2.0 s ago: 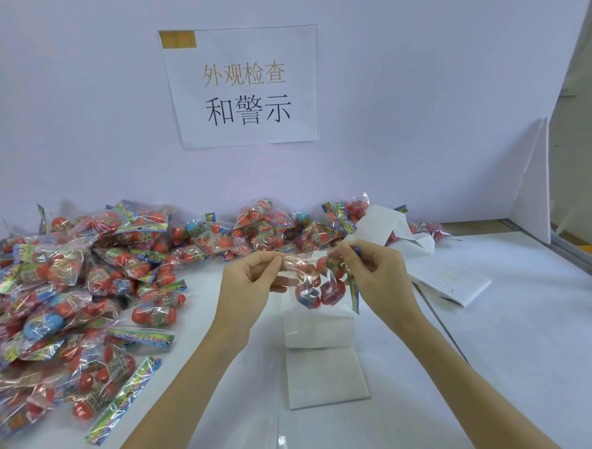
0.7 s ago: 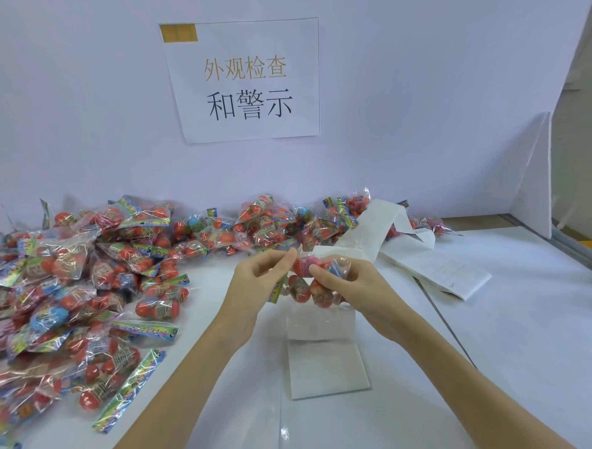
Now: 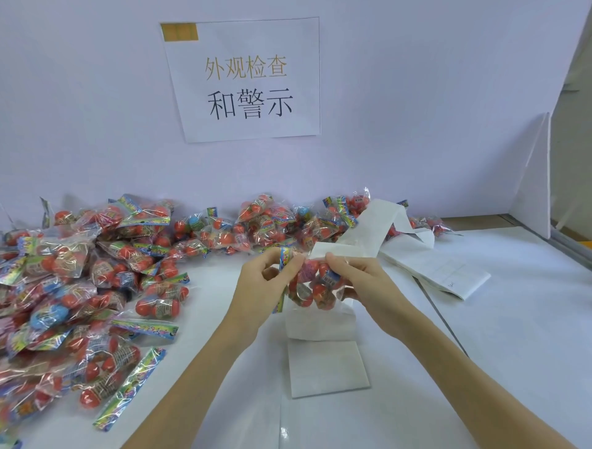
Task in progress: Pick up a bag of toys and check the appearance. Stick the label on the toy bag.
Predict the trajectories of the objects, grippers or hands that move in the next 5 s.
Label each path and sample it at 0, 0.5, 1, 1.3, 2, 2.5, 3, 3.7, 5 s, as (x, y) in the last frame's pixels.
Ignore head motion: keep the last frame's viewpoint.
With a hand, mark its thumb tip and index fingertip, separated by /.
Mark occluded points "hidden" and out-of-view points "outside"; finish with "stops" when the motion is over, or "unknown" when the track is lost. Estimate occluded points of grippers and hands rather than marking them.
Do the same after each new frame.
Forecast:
clear bag of red toy eggs: (313, 280) (298, 272) (300, 256) (311, 274) (289, 271) (291, 259) (295, 243) (272, 253) (287, 257)
long white strip of label backing paper: (321, 313) (321, 313) (321, 313) (321, 313) (321, 313) (321, 313) (321, 313) (319, 309) (310, 290)
left hand: (302, 254)/(306, 256) (277, 246)/(289, 256) (290, 263)/(279, 245) (300, 255)/(302, 258) (262, 242)/(263, 261) (267, 235)/(265, 251) (286, 246)/(264, 225) (276, 257)/(266, 230) (292, 269)/(295, 291)
right hand: (326, 251)/(313, 274) (323, 261)/(307, 275) (336, 277)/(324, 230) (334, 253)/(324, 251) (313, 267)/(306, 271) (319, 275)/(314, 269) (324, 268)/(319, 256) (313, 329)/(310, 290) (321, 279)/(306, 263)

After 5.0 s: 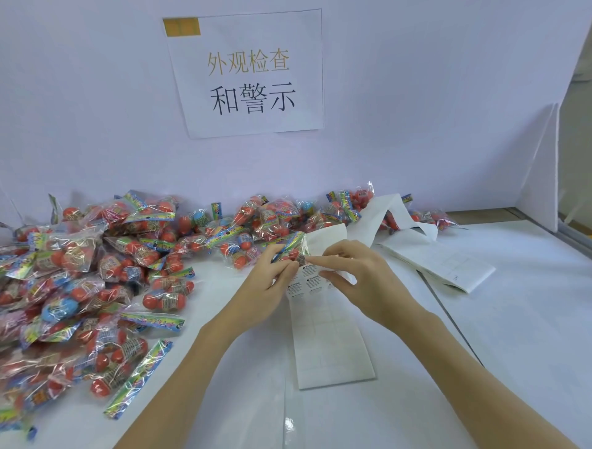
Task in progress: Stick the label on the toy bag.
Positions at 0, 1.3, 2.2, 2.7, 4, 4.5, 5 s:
clear bag of red toy eggs: (290, 252) (292, 255) (295, 257) (290, 257) (267, 238) (258, 241) (283, 243)
long white strip of label backing paper: (313, 283) (310, 286) (310, 287) (310, 288) (301, 260) (319, 302) (319, 302)
small white warning label: hidden hidden hidden hidden (351, 229) (334, 247) (334, 237)
left hand: (296, 263)/(298, 285) (296, 262)/(304, 281) (297, 264)/(301, 288) (298, 263)/(305, 283) (287, 251)/(271, 220) (264, 234)/(268, 228) (297, 256)/(299, 244)
right hand: (325, 273)/(310, 257) (323, 275)/(308, 265) (319, 276)/(306, 270) (313, 277)/(308, 267) (357, 229)/(347, 220) (340, 248)/(331, 236) (338, 241)/(330, 231)

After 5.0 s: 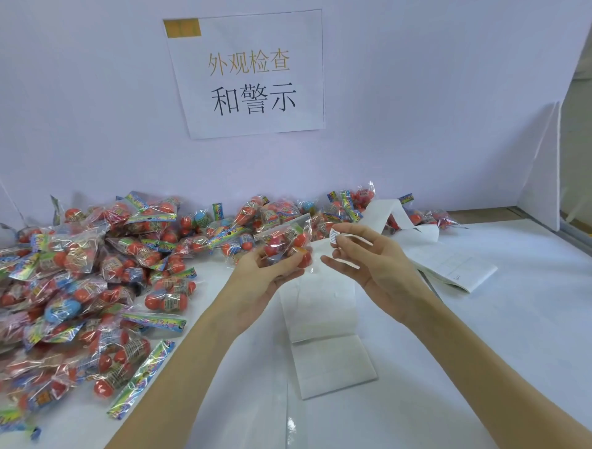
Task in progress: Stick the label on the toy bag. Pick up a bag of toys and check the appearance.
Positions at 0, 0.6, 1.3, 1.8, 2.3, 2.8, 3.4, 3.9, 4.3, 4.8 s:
clear bag of red toy eggs: (285, 243) (295, 249) (295, 242) (301, 248) hidden hidden hidden hidden hidden hidden
clear bag of red toy eggs: (238, 247) (238, 247) (238, 247) (238, 247) (238, 247) (248, 253) (316, 264) (322, 266) (311, 261) (315, 281)
small white warning label: (336, 237) (315, 261) (312, 256) (316, 263) hidden hidden hidden hidden hidden hidden
left hand: (299, 256)/(300, 244) (297, 246)/(309, 244) (305, 253)/(305, 240) (313, 256)/(314, 247) (253, 252)/(248, 237) (259, 254)/(254, 249) (290, 240)/(299, 251) (295, 251)/(301, 248) (287, 244)/(293, 241) (311, 256)/(314, 258)
right hand: (340, 241)/(331, 231) (320, 259)/(326, 239) (329, 242)/(320, 249) (313, 263)/(309, 268) (370, 226)/(328, 218) (333, 255)/(316, 253) (327, 247)/(320, 248) (345, 229)/(328, 253) (332, 253)/(323, 263) (322, 260)/(322, 262)

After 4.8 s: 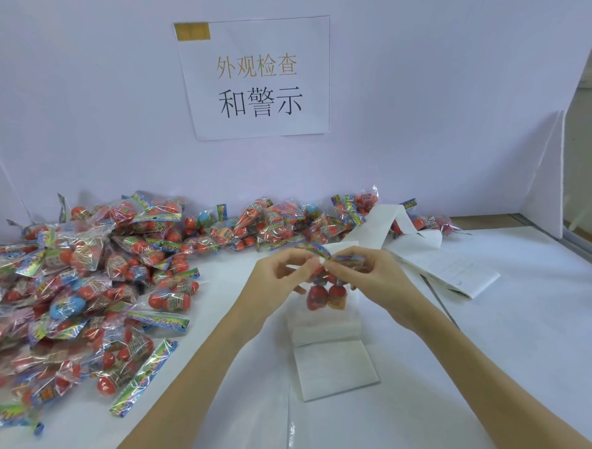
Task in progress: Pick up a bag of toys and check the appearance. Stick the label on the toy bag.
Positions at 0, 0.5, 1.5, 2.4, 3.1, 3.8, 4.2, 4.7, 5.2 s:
clear bag of red toy eggs: (324, 282) (313, 264) (335, 277) (319, 266) (313, 248) (310, 239) (297, 246) (283, 240) (293, 252)
long white strip of label backing paper: (325, 315) (325, 315) (325, 315) (325, 315) (325, 315) (325, 315) (325, 315) (322, 295) (328, 273)
left hand: (315, 258)/(318, 260) (294, 246)/(301, 246) (313, 251)/(320, 258) (295, 246)/(308, 246) (284, 229)/(300, 247) (301, 248)/(292, 230) (293, 254)/(291, 248) (274, 248)/(274, 221) (312, 270)/(311, 269)
right hand: (326, 262)/(326, 264) (343, 238)/(333, 240) (344, 237)/(338, 262) (330, 255)/(327, 254) (334, 268)/(319, 249) (332, 256)/(327, 250) (318, 267)/(314, 253) (328, 295)/(328, 293) (340, 265)/(335, 253)

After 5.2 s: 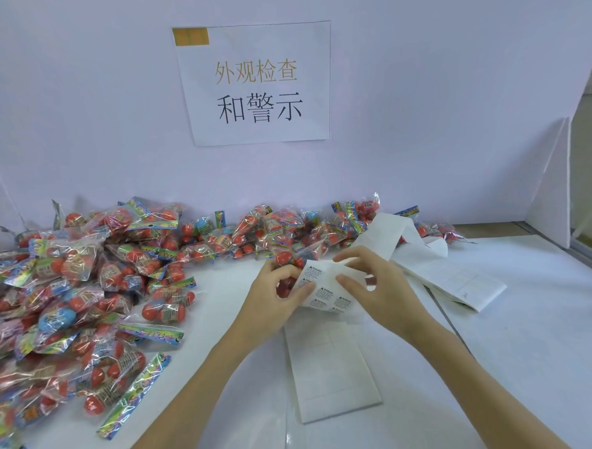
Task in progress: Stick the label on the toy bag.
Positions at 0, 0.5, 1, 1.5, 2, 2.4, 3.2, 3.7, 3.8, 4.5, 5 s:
clear bag of red toy eggs: (291, 266) (292, 269) (293, 270) (297, 269) (296, 268) (277, 254) (300, 267) (304, 267) (304, 267) (305, 264) (311, 262)
long white strip of label backing paper: (328, 287) (328, 292) (324, 294) (319, 300) (317, 297) (332, 319) stops
small white warning label: hidden hidden hidden hidden (317, 279) (347, 249) (320, 272) (320, 273) (320, 274) (317, 273) (320, 278)
left hand: (312, 282)/(311, 281) (320, 285)/(316, 281) (308, 277)/(311, 292) (303, 277)/(314, 294) (300, 275)/(307, 295) (280, 264)/(283, 252) (318, 285)/(319, 260) (322, 280)/(323, 261) (322, 279)/(322, 261) (311, 274)/(317, 265) (317, 275)/(286, 221)
right hand: (341, 276)/(336, 263) (333, 279)/(327, 275) (330, 280)/(320, 266) (324, 284)/(320, 283) (323, 288)/(320, 284) (356, 251)/(354, 248) (328, 269)/(330, 254) (330, 270)/(330, 258) (330, 270)/(330, 258) (325, 276)/(330, 262) (322, 274)/(320, 274)

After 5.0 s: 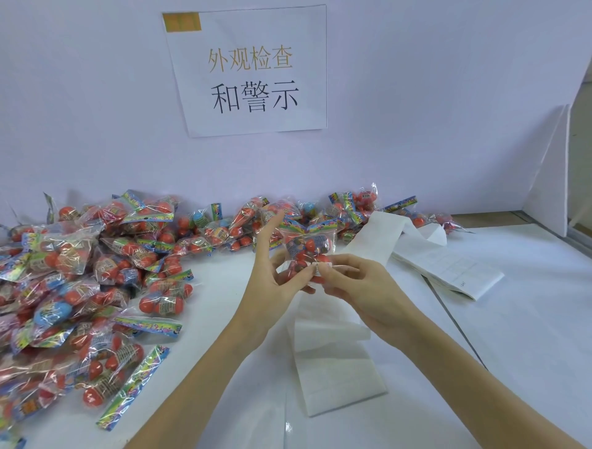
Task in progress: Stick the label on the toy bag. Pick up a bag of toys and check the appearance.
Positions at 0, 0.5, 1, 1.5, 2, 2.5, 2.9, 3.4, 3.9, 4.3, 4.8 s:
clear bag of red toy eggs: (309, 253) (308, 253) (465, 136) hidden hidden hidden hidden hidden hidden hidden hidden
clear bag of red toy eggs: (165, 299) (165, 299) (165, 299) (163, 291) (228, 292) (267, 287) (315, 282) (315, 274) (319, 272) (326, 265) (327, 282)
clear bag of red and pink toy eggs: hidden hidden hidden hidden (165, 302) (213, 277) stops
left hand: (314, 265)/(283, 211) (310, 263)/(290, 232) (263, 247)/(257, 234) (196, 284)/(188, 259) (246, 277)/(215, 276) (274, 259)/(276, 261) (300, 246)/(313, 244) (308, 258)/(309, 256) (296, 250)/(303, 253) (295, 253)/(295, 244) (302, 254)/(307, 254)
right hand: (320, 265)/(317, 264) (328, 260)/(312, 261) (426, 193)/(400, 174) (373, 227)/(352, 221) (358, 244)/(343, 240) (344, 253)/(332, 249) (312, 277)/(306, 273) (330, 252)/(323, 258) (346, 240)/(328, 250) (344, 247)/(340, 247) (345, 240)/(325, 253)

